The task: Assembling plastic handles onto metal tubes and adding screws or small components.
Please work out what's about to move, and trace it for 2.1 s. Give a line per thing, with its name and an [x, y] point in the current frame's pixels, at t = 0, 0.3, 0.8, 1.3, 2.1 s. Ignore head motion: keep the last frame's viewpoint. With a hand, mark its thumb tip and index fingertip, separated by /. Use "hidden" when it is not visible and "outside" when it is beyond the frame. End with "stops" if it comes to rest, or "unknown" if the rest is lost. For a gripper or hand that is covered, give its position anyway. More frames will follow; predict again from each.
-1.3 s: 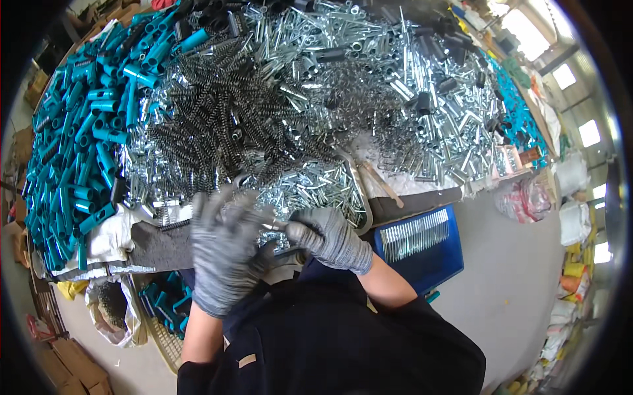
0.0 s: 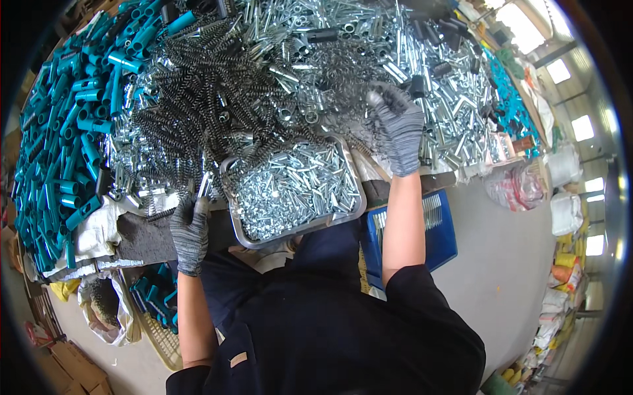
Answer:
shiny metal tube: [205, 186] [204, 185] [234, 217] [285, 228] [296, 210]
left hand: [202, 200]/[206, 202] [201, 199]/[204, 200] [236, 225]/[231, 211] [298, 237]/[284, 208] [300, 219]/[286, 213]
right hand: [370, 96]/[372, 86] [363, 91]/[364, 81] [296, 182]/[286, 165] [312, 223]/[302, 211] [371, 232]/[374, 229]

